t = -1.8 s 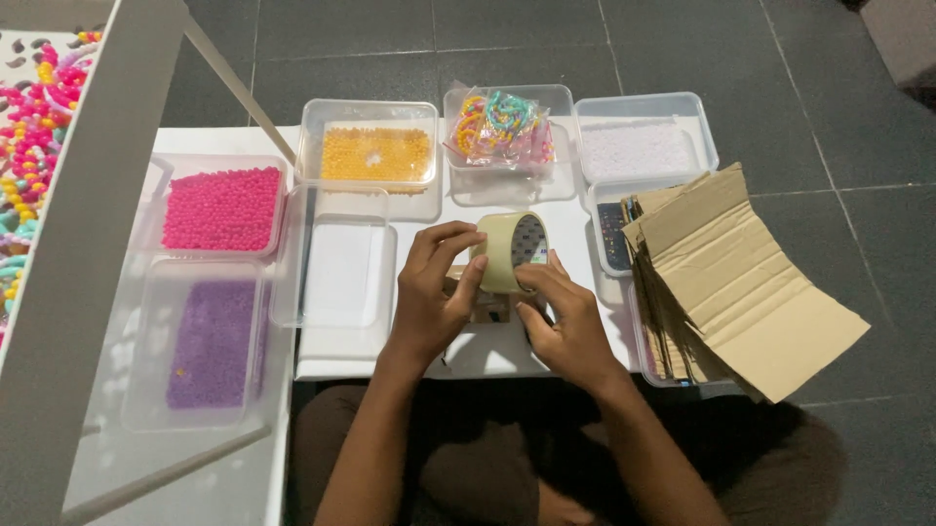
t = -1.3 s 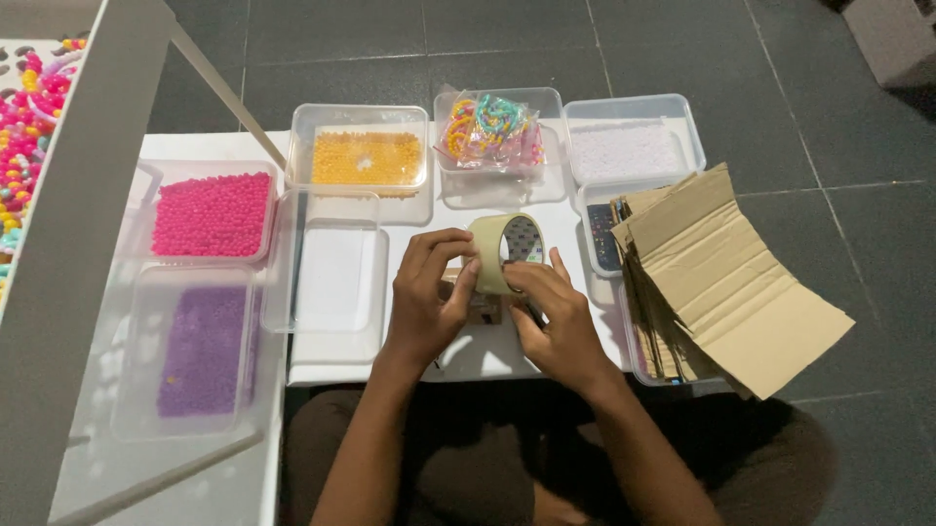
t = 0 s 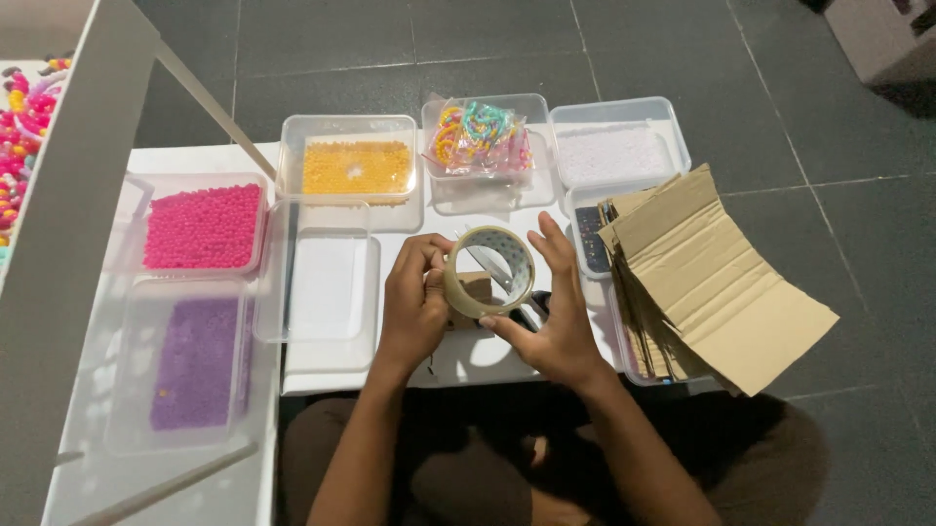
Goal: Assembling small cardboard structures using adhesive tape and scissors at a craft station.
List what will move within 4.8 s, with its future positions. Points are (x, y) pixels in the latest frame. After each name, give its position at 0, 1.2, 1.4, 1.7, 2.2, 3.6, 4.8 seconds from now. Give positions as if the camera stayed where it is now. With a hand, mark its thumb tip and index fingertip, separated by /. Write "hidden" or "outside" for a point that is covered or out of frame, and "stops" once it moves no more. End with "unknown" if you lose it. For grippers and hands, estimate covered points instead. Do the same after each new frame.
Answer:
left hand: (437, 257)/(442, 275) (456, 263)/(458, 264) (461, 269)/(456, 270) (447, 259)/(448, 269) (446, 263)/(452, 276) (461, 262)/(463, 267) (435, 262)/(446, 273)
right hand: (484, 316)/(527, 232) (484, 314)/(522, 246) (485, 315)/(520, 246) (477, 319)/(510, 252) (475, 318)/(516, 252) (488, 316)/(530, 243) (465, 320)/(541, 239)

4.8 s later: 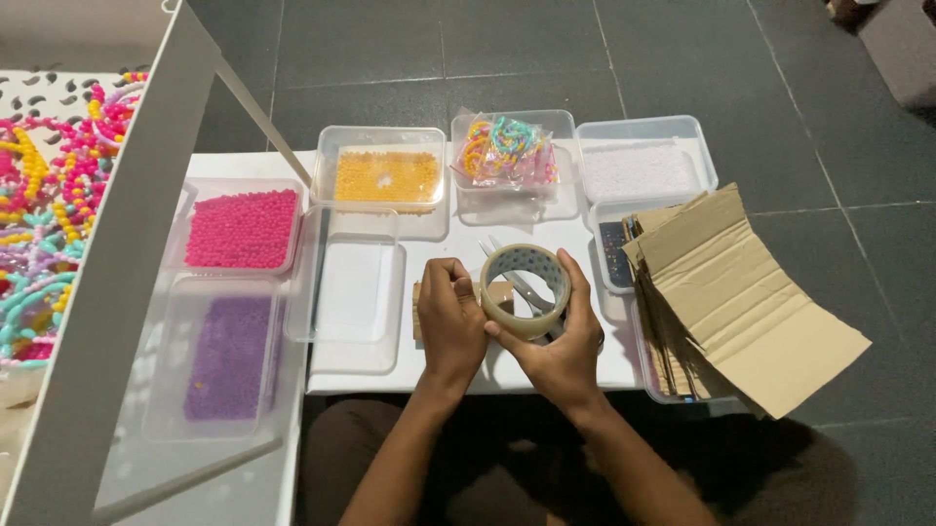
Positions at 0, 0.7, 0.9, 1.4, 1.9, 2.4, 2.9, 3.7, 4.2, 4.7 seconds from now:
roll of clear tape: (525, 289) (520, 288) (524, 285) (534, 281) (540, 275) (525, 265) (493, 241) (488, 232) (490, 231) (500, 236)
black-handled scissors: (538, 304) (538, 304) (538, 304) (538, 304) (538, 304) (538, 304) (528, 300) (554, 292) (514, 367) (511, 358)
left hand: (458, 270)/(467, 281) (465, 276)/(466, 282) (473, 276)/(468, 279) (484, 279)/(477, 283) (481, 275)/(476, 282) (478, 269)/(471, 276) (449, 256)/(445, 264) (444, 249)/(443, 254) stops
right hand: (484, 328)/(562, 252) (508, 329)/(556, 248) (514, 326)/(560, 246) (526, 318)/(565, 239) (530, 317)/(572, 233) (551, 282)/(571, 232) (537, 335)/(537, 293) (560, 337)/(567, 265) (518, 425)/(512, 378) (517, 401)/(515, 375)

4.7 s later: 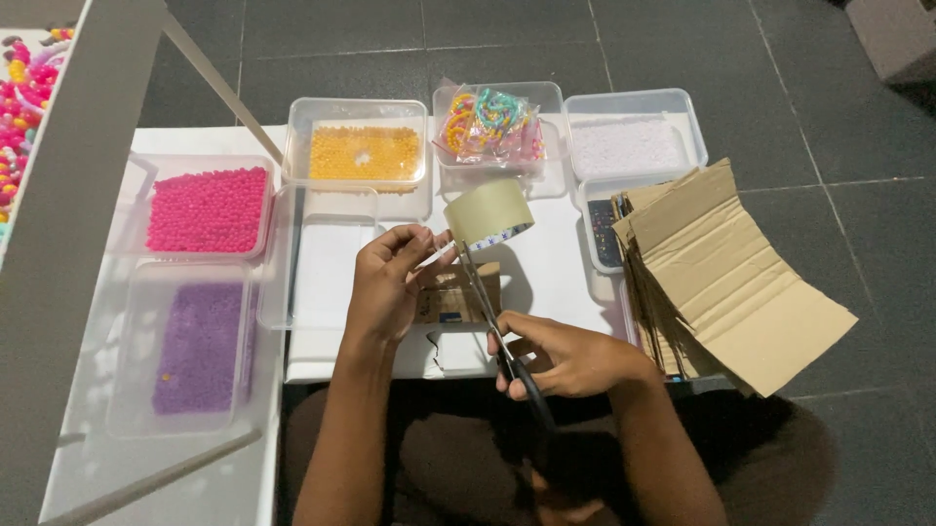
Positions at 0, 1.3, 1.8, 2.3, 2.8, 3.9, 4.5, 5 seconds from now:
roll of clear tape: (488, 215) (507, 225) (503, 222) (500, 223) (485, 220) stops
black-handled scissors: (502, 343) (501, 312) (499, 313) (497, 310) (493, 301) (528, 275) stops
cut strip of clear tape: hidden hidden hidden hidden (451, 244) (460, 278) (490, 286) (482, 281)
left hand: (426, 227)/(428, 237) (450, 236)/(447, 248) (449, 235)/(448, 244) (447, 233)/(444, 242) (439, 229)/(438, 240) (442, 259)/(460, 268) (469, 273)/(483, 284) (448, 280)/(444, 266)
right hand: (508, 387)/(504, 359) (504, 339)/(482, 324) (505, 336)/(482, 323) (506, 339)/(488, 320) (493, 348)/(480, 307) (522, 316)/(533, 287) (497, 301)/(496, 299) (512, 296)/(510, 296)

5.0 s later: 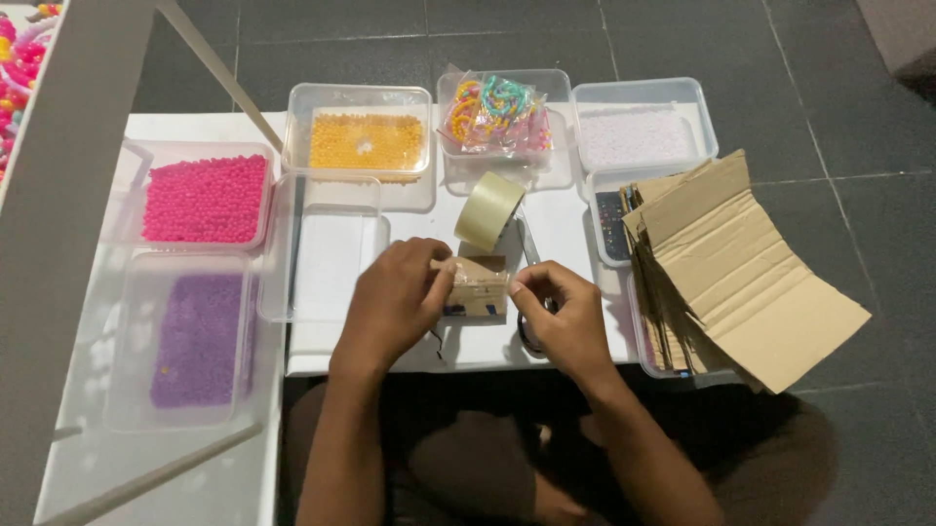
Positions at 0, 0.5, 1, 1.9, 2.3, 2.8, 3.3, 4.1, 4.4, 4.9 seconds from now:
small folded cardboard box: (462, 288) (467, 295) (476, 302) (479, 301) (482, 298) (513, 284) stops
cut strip of clear tape: (484, 273) (506, 285) (515, 286) (529, 284) (526, 288) (502, 300) (501, 294) (496, 294) hidden hidden
left hand: (449, 272)/(445, 258) (439, 325)/(447, 273) (467, 331)/(472, 264) (458, 328)/(457, 265) (465, 325)/(464, 259) (491, 325)/(492, 248) (499, 318)/(489, 251) (492, 306)/(489, 251) (492, 304)/(485, 253) (488, 297)/(479, 248)
right hand: (515, 288)/(513, 289) (518, 287)/(527, 287) (520, 292)/(525, 291) (529, 282)/(534, 288) (529, 286)/(533, 287) (509, 304)/(513, 306) (504, 298)/(510, 301) (499, 293)/(508, 294) (500, 291)/(533, 270) (498, 304)/(535, 272)

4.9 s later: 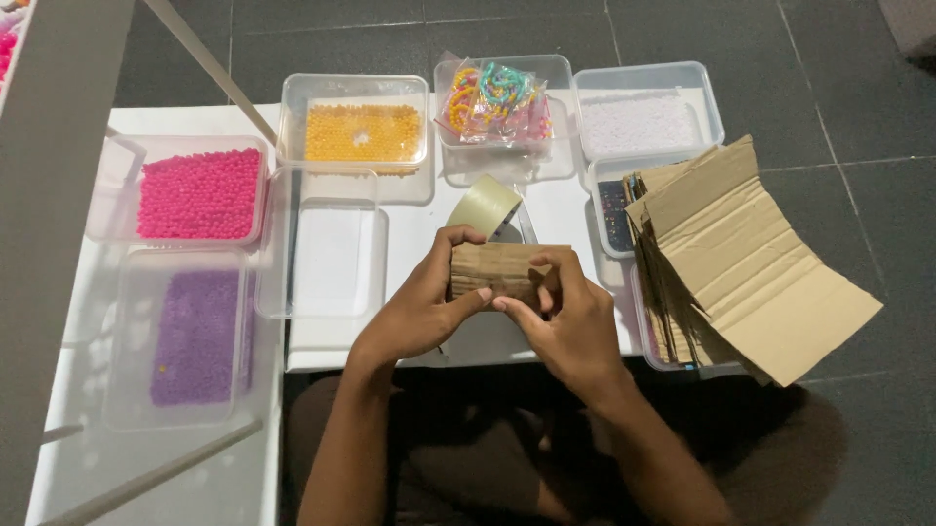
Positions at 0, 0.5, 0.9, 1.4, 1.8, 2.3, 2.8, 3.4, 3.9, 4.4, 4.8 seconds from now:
roll of clear tape: (486, 209) (486, 209) (486, 209) (486, 209) (486, 209) (486, 209) (486, 209) (496, 221) (516, 213) (500, 234) (519, 252)
small folded cardboard box: (506, 275) (505, 277) (508, 285) (507, 289) (503, 294) (504, 297) (488, 344) (481, 331) (481, 299) stops
left hand: (487, 292)/(478, 242) (496, 289)/(477, 244) (504, 310)/(492, 254) (504, 317)/(494, 261) (498, 318)/(494, 266) (496, 323)/(497, 266) (472, 356)/(478, 296) (459, 344)/(472, 284) (457, 273)/(467, 216) (500, 273)/(492, 246) (479, 258)/(452, 229)
right hand: (497, 298)/(534, 265) (504, 293)/(530, 274) (503, 283)/(509, 276) (501, 275)/(515, 281) (508, 274)/(525, 253) (500, 274)/(509, 276) (543, 257)/(511, 239) (595, 271)/(539, 206) (649, 250)/(573, 198) (528, 291)/(558, 222) (542, 275)/(536, 279)

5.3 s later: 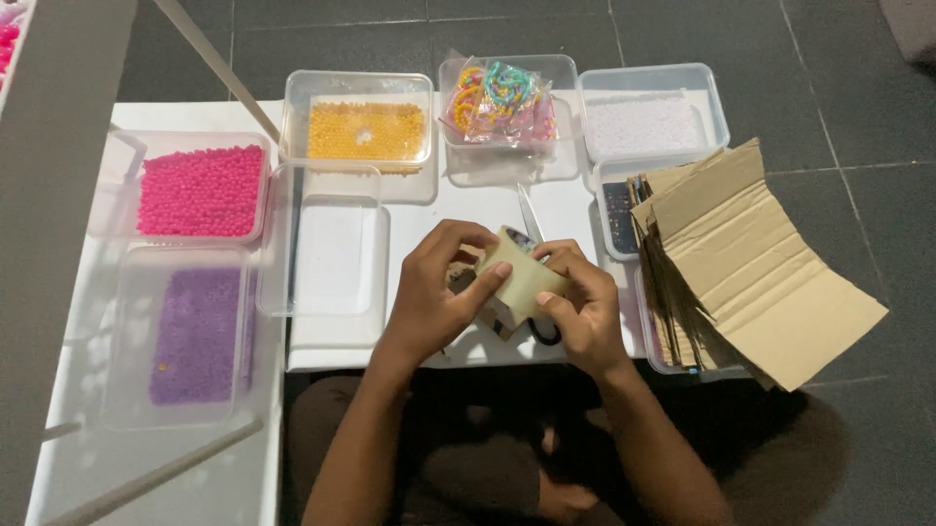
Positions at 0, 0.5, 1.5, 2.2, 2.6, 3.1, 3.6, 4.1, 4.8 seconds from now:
roll of clear tape: (522, 276) (523, 274) (526, 257) (522, 260) (521, 248) stops
left hand: (508, 267)/(493, 243) (502, 260)/(496, 243) (494, 246)/(492, 244) (487, 247)/(486, 256) (464, 240)/(473, 254) (461, 236)/(471, 249) (476, 241)/(478, 241) (477, 240)/(478, 245) (458, 238)/(471, 243)
right hand: (532, 295)/(540, 300) (534, 296)/(541, 299) (520, 279)/(532, 288) (516, 288)/(525, 284) (536, 291)/(563, 215) (503, 293)/(558, 217) (508, 298)/(569, 217) (501, 296)/(567, 220) (496, 301)/(564, 223)

